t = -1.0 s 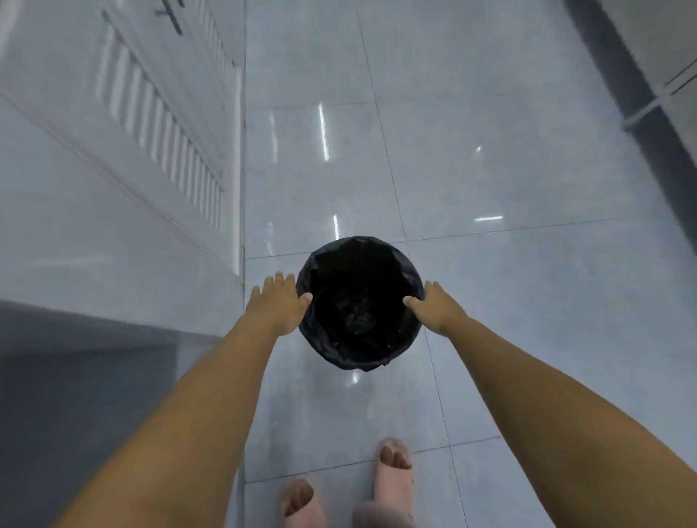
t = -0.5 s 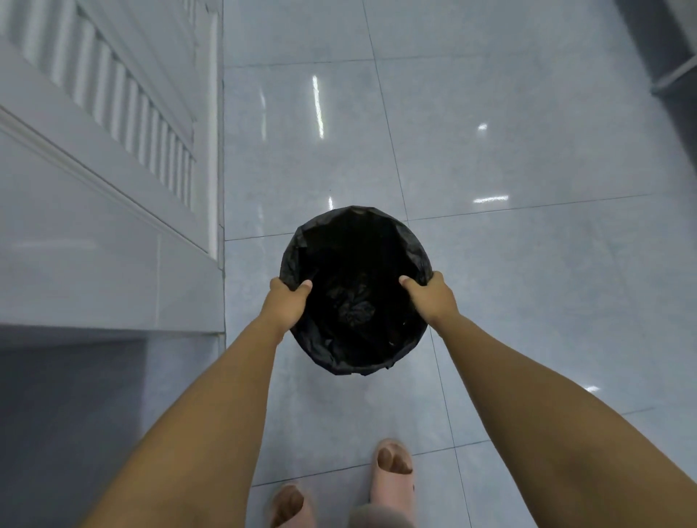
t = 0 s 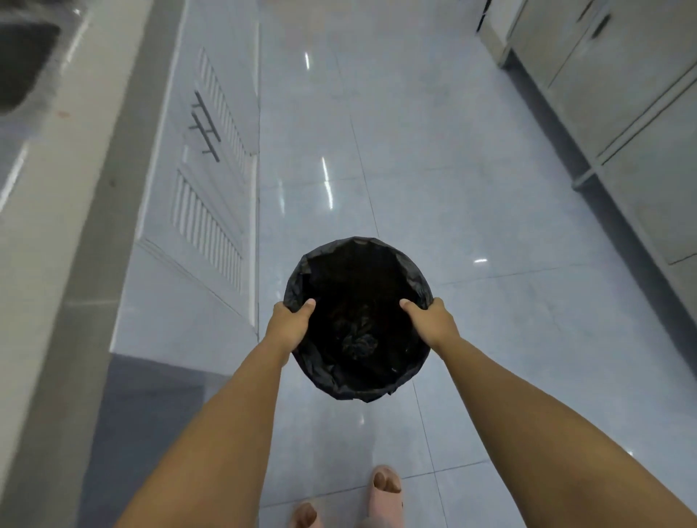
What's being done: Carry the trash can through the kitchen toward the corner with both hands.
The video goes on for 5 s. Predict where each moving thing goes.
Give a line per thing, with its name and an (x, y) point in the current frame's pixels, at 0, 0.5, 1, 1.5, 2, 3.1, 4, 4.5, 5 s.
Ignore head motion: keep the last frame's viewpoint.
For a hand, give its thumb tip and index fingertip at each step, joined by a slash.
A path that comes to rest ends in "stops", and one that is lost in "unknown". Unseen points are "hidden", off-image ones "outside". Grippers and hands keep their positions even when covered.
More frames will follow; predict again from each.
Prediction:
black-lined trash can: (358, 318) (380, 284) (355, 215) (334, 103) (336, 5) outside outside outside outside
left hand: (312, 297)/(301, 304) (304, 244)/(291, 265) (275, 172)/(266, 207) (275, 60)/(267, 100) outside/(282, 16) outside outside outside outside
right hand: (404, 298)/(426, 302) (453, 244)/(478, 252) (418, 162)/(439, 180) (381, 60)/(407, 89) outside outside outside outside outside

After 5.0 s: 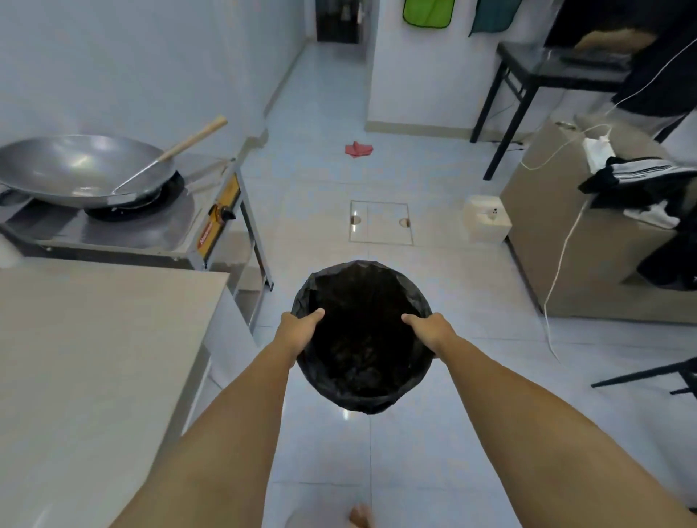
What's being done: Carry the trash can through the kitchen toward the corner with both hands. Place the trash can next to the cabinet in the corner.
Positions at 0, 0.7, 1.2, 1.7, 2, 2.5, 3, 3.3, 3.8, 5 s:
black-lined trash can: (363, 335) (352, 211) (352, 164) (339, 132) (314, 124) (280, 130) (262, 175) (257, 203) (261, 217) (239, 214)
left hand: (327, 303)/(305, 315) (324, 185)/(309, 199) (329, 142)/(315, 162) (317, 116)/(306, 139) (292, 111)/(284, 136) (262, 124)/(257, 149) (249, 172)/(248, 199) (247, 207)/(244, 223) (252, 222)/(249, 237) (232, 225)/(220, 232)
right hand: (402, 314)/(419, 322) (380, 194)/(393, 205) (371, 146)/(384, 159) (352, 113)/(363, 124) (325, 106)/(334, 114) (281, 113)/(289, 120) (260, 161)/(265, 163) (257, 189)/(260, 188) (261, 202)/(263, 201) (243, 203)/(237, 195)

